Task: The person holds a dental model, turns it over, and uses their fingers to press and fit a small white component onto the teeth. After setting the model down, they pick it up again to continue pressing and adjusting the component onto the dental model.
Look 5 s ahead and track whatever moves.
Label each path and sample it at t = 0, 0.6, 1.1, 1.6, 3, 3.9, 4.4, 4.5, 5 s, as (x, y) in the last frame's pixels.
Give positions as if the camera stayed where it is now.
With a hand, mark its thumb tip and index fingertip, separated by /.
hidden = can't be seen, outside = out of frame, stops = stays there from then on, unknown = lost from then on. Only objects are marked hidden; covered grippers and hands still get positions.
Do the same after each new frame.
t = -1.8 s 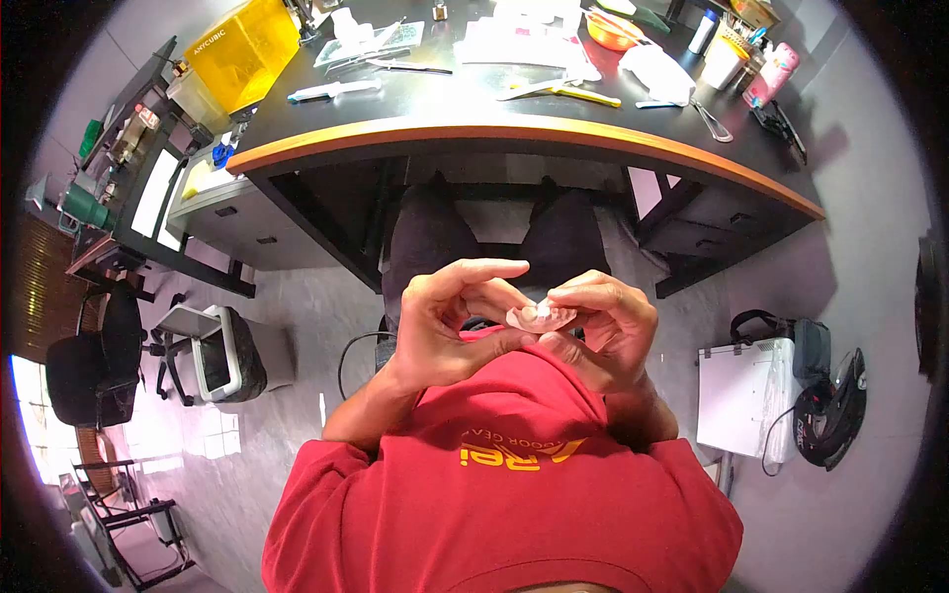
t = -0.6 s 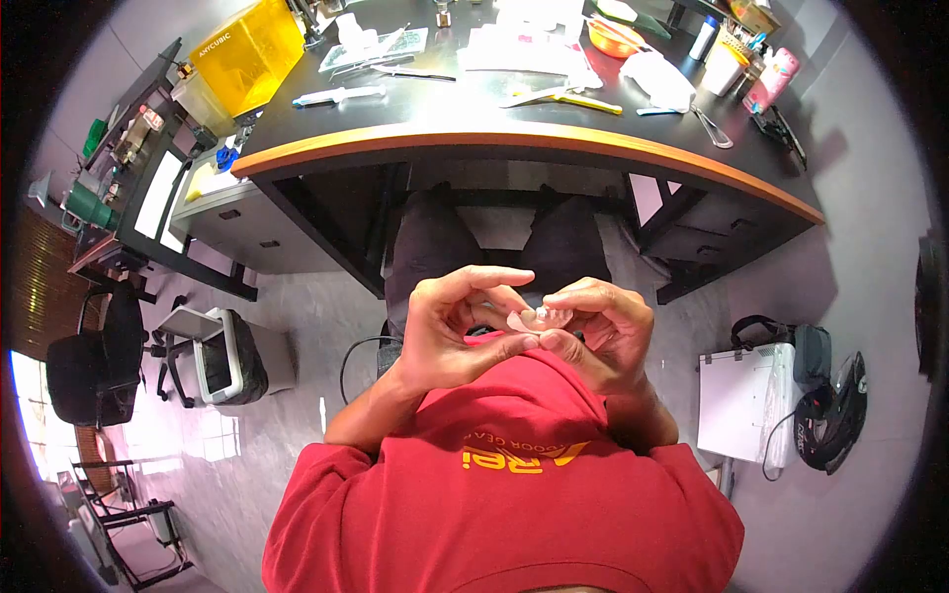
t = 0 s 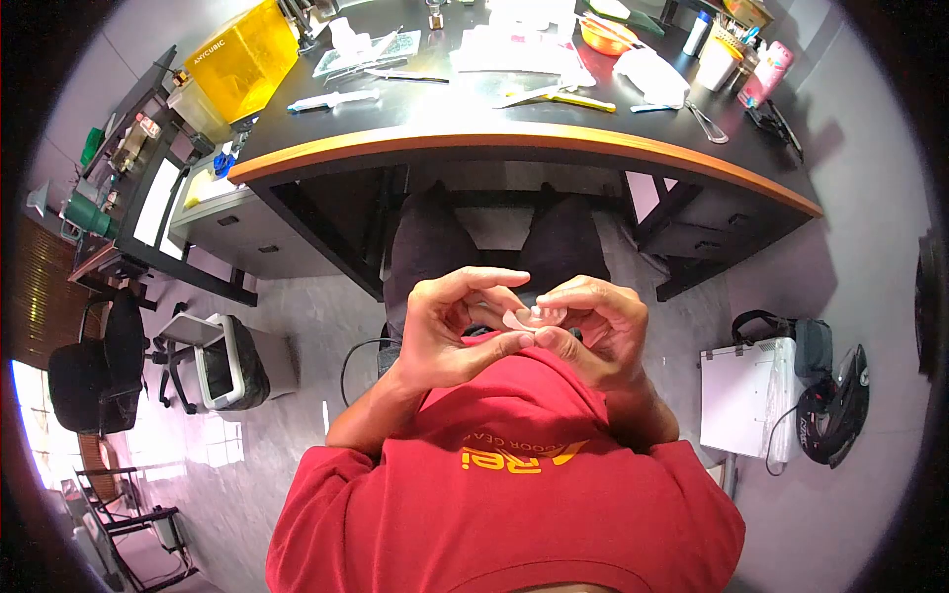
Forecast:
small pink dental model with white teeth: (534, 317) (534, 317) (533, 317) (538, 313) (534, 311) (532, 308) (533, 310) (533, 309) (515, 157)
left hand: (527, 342)/(524, 274) (527, 342)/(524, 275) (527, 341)/(524, 273) (521, 330)/(501, 299) (521, 329)/(501, 301) (517, 323)/(501, 294) (522, 329)/(520, 298) (522, 329)/(520, 298) (514, 169)/(514, 155)
right hand: (539, 334)/(542, 302) (539, 333)/(543, 303) (539, 335)/(542, 302) (542, 333)/(557, 298) (543, 328)/(553, 300) (542, 325)/(551, 298) (545, 327)/(548, 295) (545, 327)/(549, 294) (530, 168)/(532, 151)

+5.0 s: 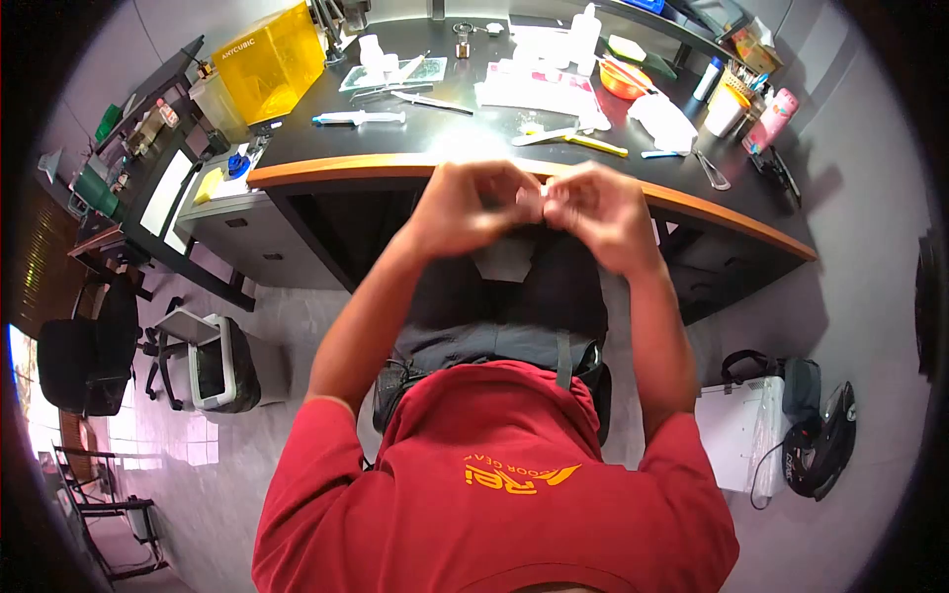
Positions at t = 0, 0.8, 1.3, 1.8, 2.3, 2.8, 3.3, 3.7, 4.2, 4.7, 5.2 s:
small pink dental model with white teeth: (537, 197) (530, 145) stops
left hand: (535, 209)/(535, 195) (527, 158)/(518, 139) stops
right hand: (550, 209)/(552, 193) (548, 153)/(545, 140) stops

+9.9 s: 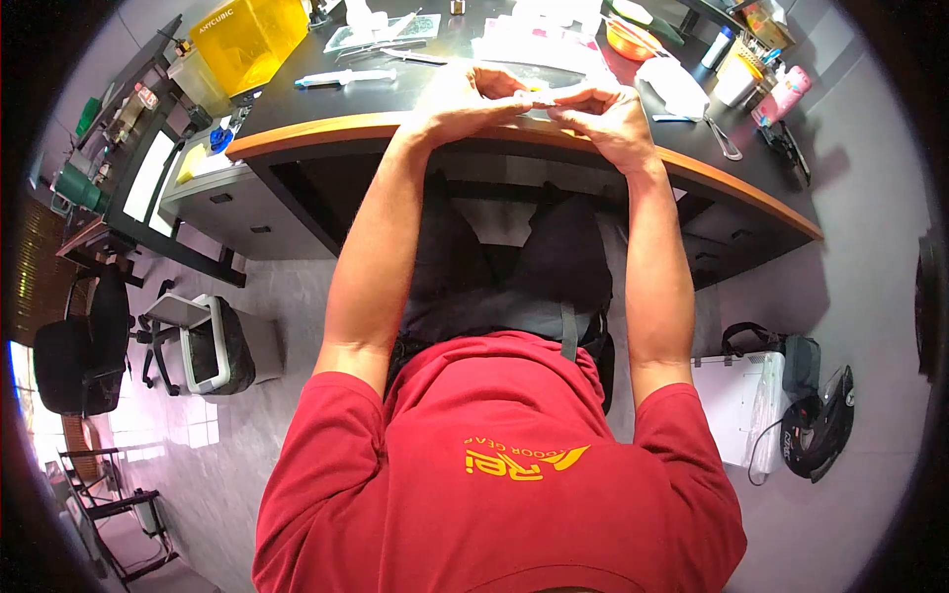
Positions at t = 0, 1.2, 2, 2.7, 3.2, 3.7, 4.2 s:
right hand: (555, 115)/(552, 101) (548, 127)/(552, 108) (528, 115)/(532, 91) (530, 108)/(534, 97) (539, 114)/(536, 95) (537, 110)/(538, 99) (537, 110)/(540, 101)

